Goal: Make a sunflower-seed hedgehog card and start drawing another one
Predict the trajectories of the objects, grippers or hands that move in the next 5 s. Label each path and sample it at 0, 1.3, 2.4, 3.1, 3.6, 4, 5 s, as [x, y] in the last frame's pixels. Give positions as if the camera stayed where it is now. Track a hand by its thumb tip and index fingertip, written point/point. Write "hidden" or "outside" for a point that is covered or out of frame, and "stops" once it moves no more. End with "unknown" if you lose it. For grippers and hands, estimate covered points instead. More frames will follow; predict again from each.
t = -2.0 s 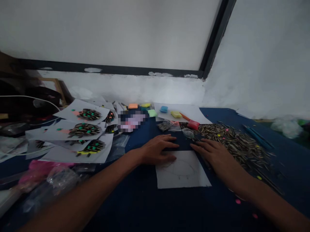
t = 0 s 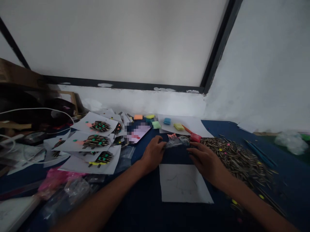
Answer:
small clear bag of orange-pink clay: [173, 138] [171, 150] [180, 152] [179, 151] [176, 150] [175, 150] [177, 154]
black pen: [208, 177] [208, 177] [208, 177] [208, 177] [201, 172] [214, 143] [196, 169]
left hand: [163, 148]/[167, 144] [168, 151]/[167, 150] [182, 155]/[173, 154] [177, 148]/[174, 152] [174, 148]/[171, 152] [173, 151]/[173, 146] [171, 157]/[177, 153]
right hand: [191, 154]/[186, 150] [184, 138]/[181, 141] [189, 155]/[188, 160] [199, 152]/[195, 157] [208, 160]/[200, 163] [201, 151]/[200, 151] [177, 174]/[178, 181]

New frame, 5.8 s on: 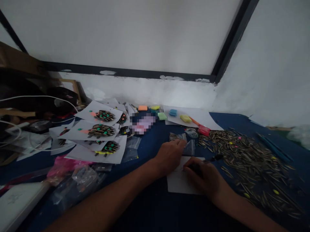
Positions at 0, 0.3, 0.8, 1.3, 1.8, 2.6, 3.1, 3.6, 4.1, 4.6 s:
small clear bag of orange-pink clay: [187, 146] [187, 147] [188, 147] [187, 147] [187, 146] [190, 139] [196, 148] [205, 145] [202, 146] [205, 153]
black pen: [206, 162] [206, 162] [205, 161] [205, 162] [215, 149] [210, 152] hidden hidden hidden hidden
left hand: [180, 150]/[185, 145] [179, 150]/[185, 145] [179, 151]/[185, 145] [179, 150]/[185, 146] [179, 150]/[185, 144] [187, 138]/[186, 143] [194, 143]/[190, 140] [209, 154]/[204, 156] [202, 151]/[203, 155] [204, 159]/[204, 156]
right hand: [185, 167]/[185, 173] [185, 168]/[185, 172] [185, 168]/[185, 173] [185, 167]/[185, 173] [194, 156]/[198, 166] [211, 147]/[211, 150] [205, 149]/[207, 156] [201, 157]/[202, 157] [203, 152]/[204, 156] [207, 153]/[206, 150]

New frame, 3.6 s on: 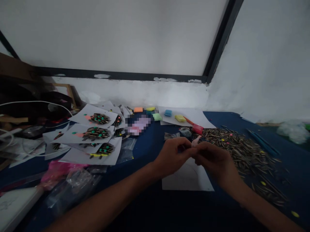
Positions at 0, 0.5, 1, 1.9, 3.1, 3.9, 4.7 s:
small clear bag of orange-pink clay: [195, 142] [193, 143] [196, 150] [195, 143] [191, 145] [192, 145] [195, 144]
left hand: [199, 150]/[195, 153] [193, 148]/[195, 152] [195, 155]/[195, 152] [192, 149]/[191, 147] [189, 140]/[187, 142] [193, 145]/[190, 144] [194, 145]/[191, 143]
right hand: [192, 153]/[194, 153] [195, 149]/[196, 152] [198, 150]/[198, 146] [194, 147]/[196, 145] [201, 147]/[204, 147] [197, 144]/[197, 150] [199, 142]/[191, 143]

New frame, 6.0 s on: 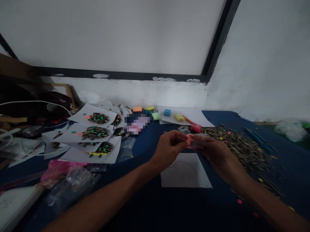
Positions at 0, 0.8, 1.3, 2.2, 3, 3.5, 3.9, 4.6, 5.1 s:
small clear bag of orange-pink clay: [196, 141] [194, 145] [194, 145] [192, 149] [193, 145] [192, 145] [191, 149] stops
left hand: [188, 143]/[188, 140] [191, 147]/[193, 150] [193, 150]/[192, 148] [195, 146]/[189, 149] [191, 145]/[190, 146] [191, 146]/[187, 146] [191, 149]/[185, 152] [189, 148]/[191, 148] [190, 148]/[186, 150]
right hand: [199, 142]/[190, 137] [191, 148]/[194, 153] [192, 147]/[190, 144] [191, 149]/[194, 152] [193, 145]/[192, 145] [192, 145]/[192, 148] [189, 151]/[187, 149] [191, 148]/[192, 145] [189, 149]/[188, 148]

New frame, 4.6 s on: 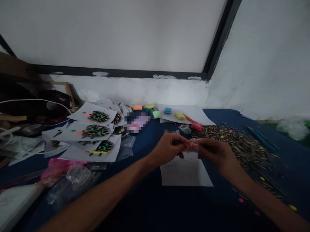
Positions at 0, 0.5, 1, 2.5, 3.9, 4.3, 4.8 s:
small clear bag of orange-pink clay: [192, 146] [191, 147] [192, 147] [191, 149] [191, 146] [179, 133] [173, 130]
small pinch of orange-pink clay: hidden hidden hidden hidden [200, 144] [195, 136] [198, 146]
left hand: [190, 146]/[192, 146] [191, 146]/[187, 148] [188, 143]/[186, 145] [189, 148]/[184, 141] [187, 143]/[192, 143] [172, 132]/[177, 131] [172, 136]/[176, 125]
right hand: [193, 146]/[193, 144] [190, 148]/[189, 146] [191, 148]/[188, 146] [188, 150]/[188, 151] [193, 145]/[194, 148] [200, 140]/[196, 138] [192, 147]/[193, 146]

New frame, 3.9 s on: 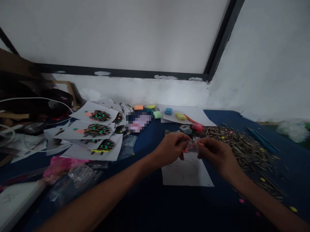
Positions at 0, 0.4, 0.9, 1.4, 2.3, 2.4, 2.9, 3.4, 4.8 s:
small clear bag of orange-pink clay: [191, 146] [180, 133] [174, 130] [171, 130] stops
small pinch of orange-pink clay: [201, 144] [196, 137] [199, 146] [194, 150] [192, 147] [192, 147] [184, 159] [183, 165] [181, 168]
left hand: [188, 143]/[192, 143] [173, 132]/[178, 131] [173, 136]/[177, 125] [199, 154]/[201, 154] [192, 141]/[191, 153] [185, 144]/[186, 147] [174, 153]/[173, 153] [173, 152]/[174, 153] [177, 153]/[184, 152]
right hand: [194, 145]/[195, 148] [201, 141]/[197, 138] [193, 147]/[193, 146] [192, 152]/[197, 141] [194, 149]/[194, 149] [194, 148]/[194, 149] [188, 158]/[186, 161] [188, 164]/[184, 167] [197, 179]/[182, 173]

